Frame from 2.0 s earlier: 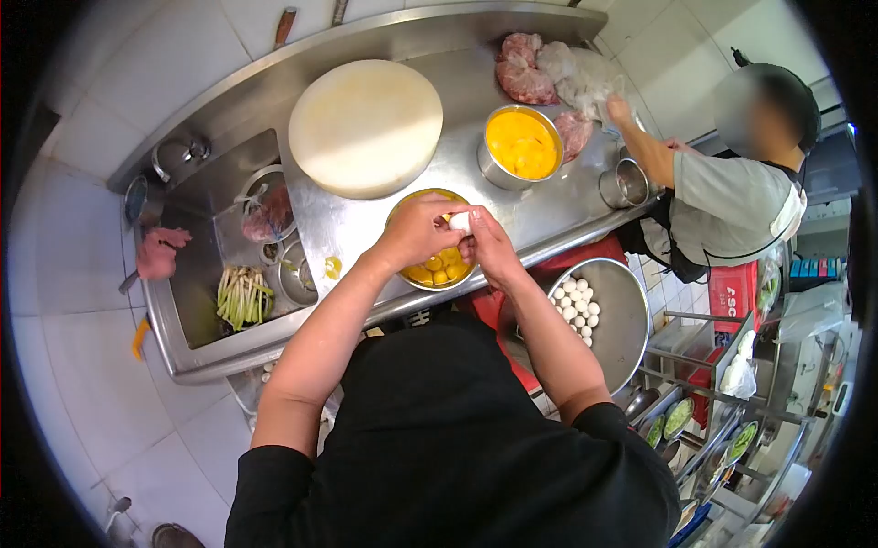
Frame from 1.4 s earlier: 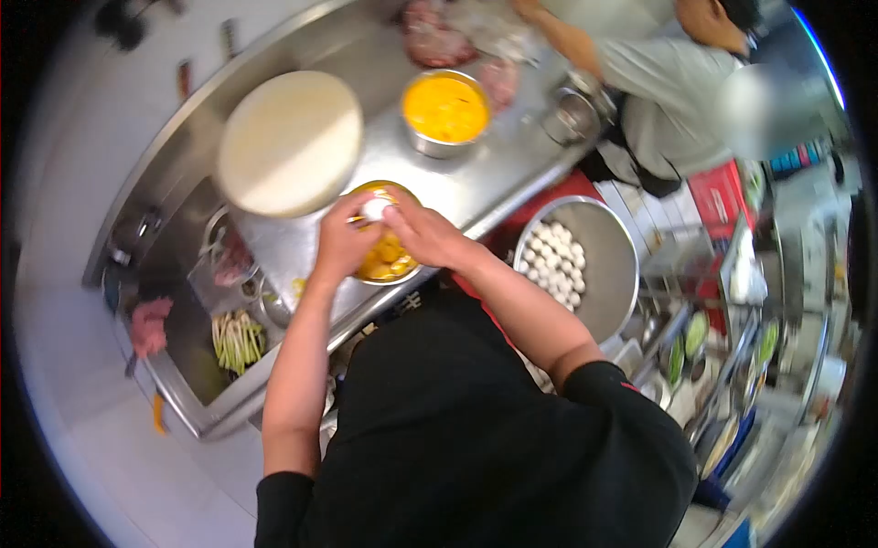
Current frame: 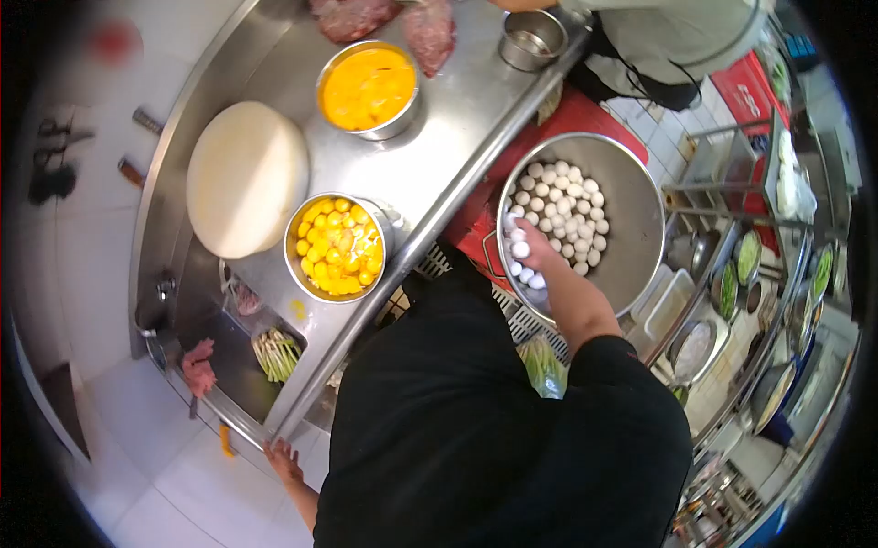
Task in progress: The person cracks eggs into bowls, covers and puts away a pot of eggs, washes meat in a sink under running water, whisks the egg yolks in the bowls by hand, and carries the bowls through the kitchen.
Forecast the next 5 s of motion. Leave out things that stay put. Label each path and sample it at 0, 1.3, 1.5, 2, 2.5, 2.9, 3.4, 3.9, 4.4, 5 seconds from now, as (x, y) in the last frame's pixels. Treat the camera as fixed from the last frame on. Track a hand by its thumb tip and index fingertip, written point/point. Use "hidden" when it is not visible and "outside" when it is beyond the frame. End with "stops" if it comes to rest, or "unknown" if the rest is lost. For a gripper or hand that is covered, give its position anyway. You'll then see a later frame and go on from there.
white egg: (517, 234) (392, 230) (396, 222) (383, 208) (309, 254) (309, 263) (301, 263) (288, 283) (322, 273) (315, 252)
white egg: (521, 249) hidden hidden (401, 205) (352, 257) (350, 256) (344, 262) (432, 211) (398, 241) (348, 288)
left hand: (278, 438)/(265, 436) (238, 396)/(226, 385) (244, 392)/(234, 381) (242, 367)/(227, 352) (298, 271)/(293, 241) (296, 275)/(292, 247) (305, 289)/(285, 250) (268, 283)/(277, 268) (306, 264)/(310, 262) (330, 240)/(317, 224)
right hand: (519, 217)/(507, 218) (394, 238)/(390, 216) (398, 233)/(398, 207) (382, 221)/(384, 199) (307, 241)/(313, 246) (308, 255)/(319, 253) (300, 253)/(309, 251) (380, 186)/(397, 189) (384, 234)/(373, 213) (311, 283)/(311, 276)

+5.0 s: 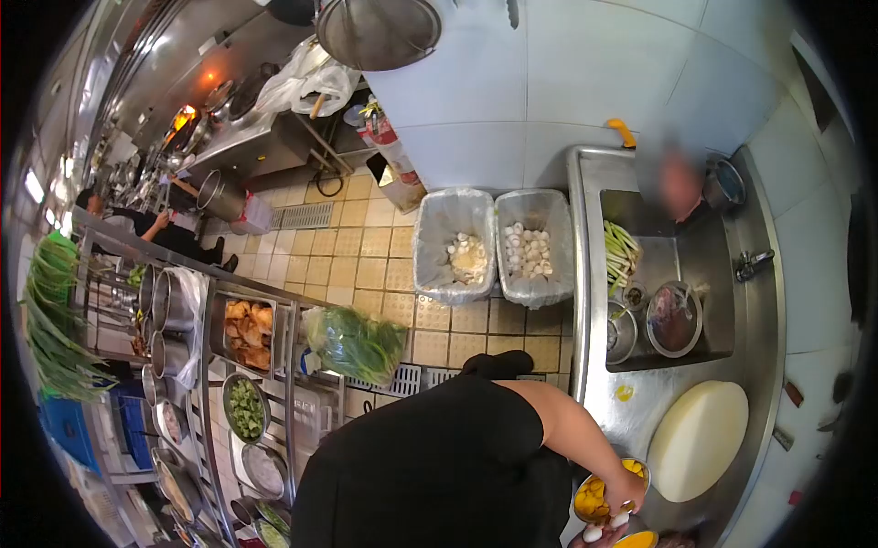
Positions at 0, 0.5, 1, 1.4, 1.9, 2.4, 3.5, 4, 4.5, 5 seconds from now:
white egg: (621, 516) (622, 499) (635, 505) (631, 320) hidden hidden hidden hidden hidden hidden
white egg: (593, 533) (591, 517) (598, 526) (605, 537) (611, 540) (594, 525) (656, 465) hidden hidden hidden
left hand: (615, 510)/(628, 508) (609, 502)/(622, 497) (620, 511)/(635, 508) (629, 333)/(640, 319) (581, 238)/(572, 201) (689, 369)/(715, 339) (650, 479)/(672, 477) (544, 225)/(549, 213) (563, 330)/(566, 326) (507, 514)/(505, 493)
right hand: (617, 526)/(619, 521) (619, 499)/(622, 491) (638, 511)/(635, 502) (615, 540)/(620, 532) (615, 537)/(619, 537) (586, 523)/(602, 523) (630, 527)/(636, 522) outside (369, 531)/(357, 528) (386, 545)/(386, 542)

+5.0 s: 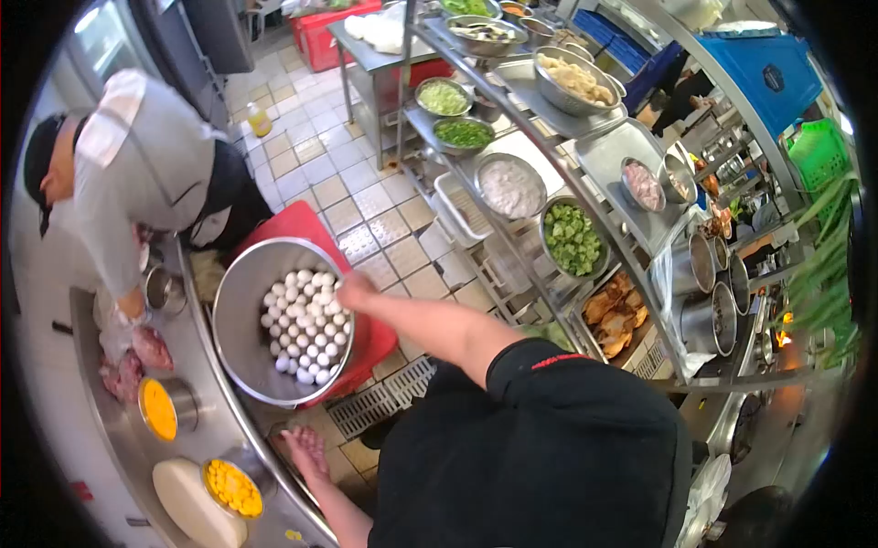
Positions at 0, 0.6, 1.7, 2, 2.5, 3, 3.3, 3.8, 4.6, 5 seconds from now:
large steel pot of eggs: (284, 322) (285, 329) (308, 138) (295, 64) (282, 15) outside outside outside outside outside
left hand: (283, 431)/(300, 423) (274, 384)/(281, 383) (293, 176)/(295, 186) (268, 104)/(268, 111) (242, 46)/(243, 52) (249, 12)/(252, 17) outside outside outside outside
right hand: (340, 288)/(343, 282) (347, 278)/(346, 271) (341, 79)/(341, 84) (335, 24)/(335, 29) (323, 1)/(321, 3) outside outside outside outside outside

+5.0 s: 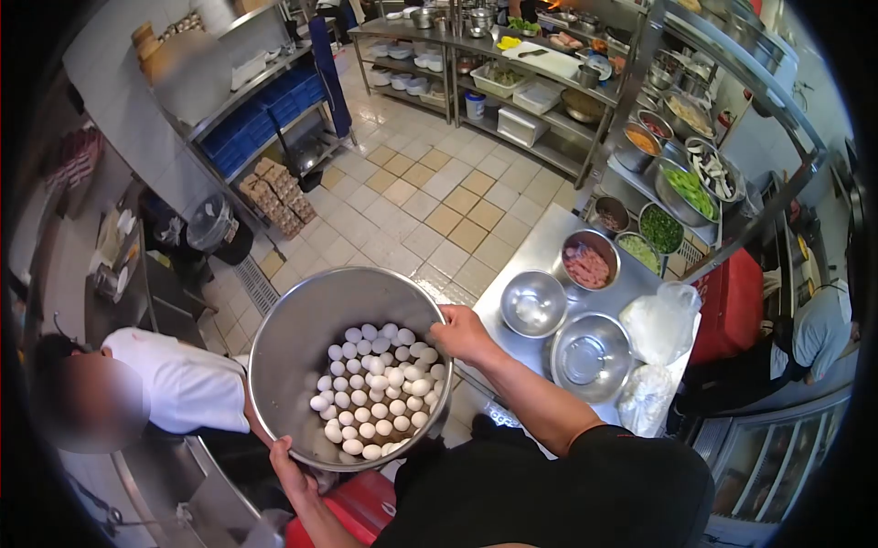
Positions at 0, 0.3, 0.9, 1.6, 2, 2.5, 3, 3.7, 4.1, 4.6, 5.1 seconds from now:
large steel pot of eggs: (351, 369) (323, 256) (345, 137) (346, 110) (350, 135) (353, 159) (351, 167) (350, 164) (350, 162) stops
round steel pot lid: (305, 155) (305, 155) (305, 155) (305, 155) (305, 155) (305, 155) (305, 155) (307, 146) (307, 142) (347, 138) (351, 141)
left hand: (285, 437)/(290, 424) (242, 290)/(246, 292) (288, 145)/(293, 149) (309, 101)/(311, 107) (320, 127)/(321, 132) (328, 149)/(327, 155) (309, 154)/(308, 154) (303, 141)/(301, 142) (304, 140)/(302, 142) (342, 137)/(340, 138) (348, 140)/(350, 139)
right hand: (435, 326)/(429, 320) (394, 220)/(389, 217) (398, 104)/(394, 105) (381, 98)/(380, 98) (377, 123)/(377, 123) (373, 151)/(373, 151) (373, 154)/(372, 157) (372, 153)/(372, 155) (371, 152)/(376, 153) (374, 146)/(380, 149) (370, 139)/(379, 144)

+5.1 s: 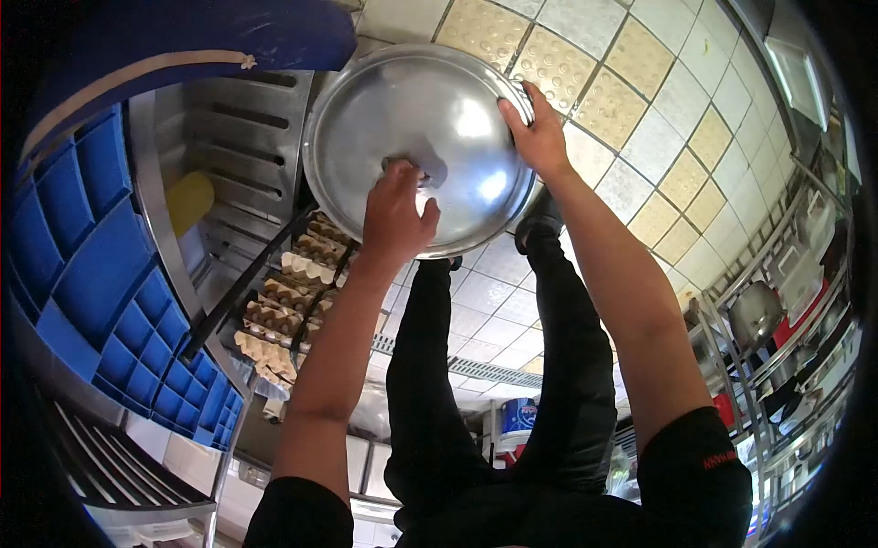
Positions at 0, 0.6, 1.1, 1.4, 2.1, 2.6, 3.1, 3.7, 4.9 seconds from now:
large steel pot of eggs: (423, 153) (421, 156) (417, 199) (323, 186) (244, 157) (265, 157) (265, 157) (265, 157) hidden
round steel pot lid: (420, 151) (417, 151) (408, 197) (310, 185) (210, 176) (206, 168) (206, 168) (206, 168) hidden
left hand: (430, 195)/(422, 171) (305, 181)/(333, 176) (284, 194)/(299, 188) (205, 222)/(222, 209) (215, 261)/(194, 258) (241, 219)/(195, 229) (473, 291)/(401, 234) (712, 385)/(698, 358) (637, 507)/(644, 498)
right hand: (503, 101)/(531, 82) (505, 97)/(523, 98) (546, 206)/(526, 196) (431, 167)/(434, 162) (204, 93)/(296, 76) (647, 276)/(645, 281) (613, 439)/(611, 433) (506, 485)/(502, 482) (594, 496)/(593, 490)

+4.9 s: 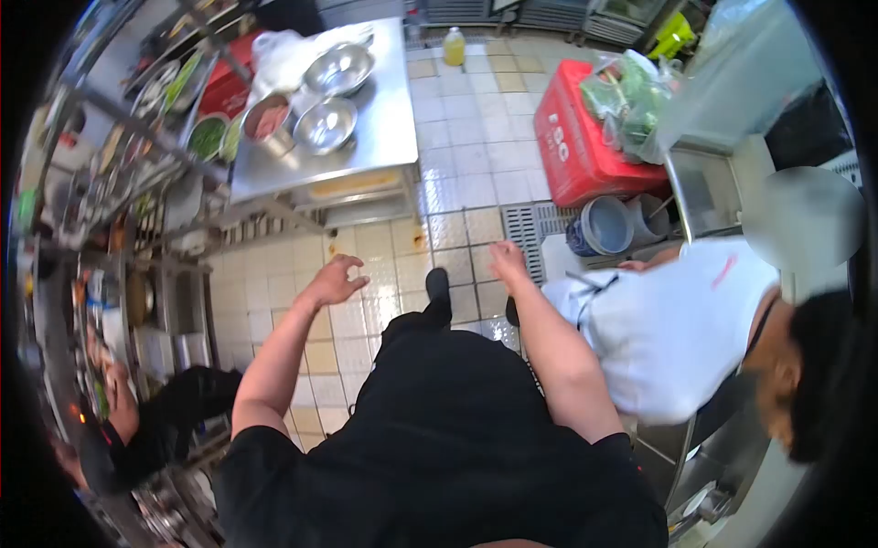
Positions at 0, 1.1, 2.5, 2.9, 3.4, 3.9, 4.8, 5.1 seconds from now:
right hand: (492, 244)/(496, 241) (612, 116)/(609, 120) outside outside (317, 3)/(319, 7) (288, 15)/(291, 18) (242, 45)/(245, 47) (206, 61)/(209, 63)

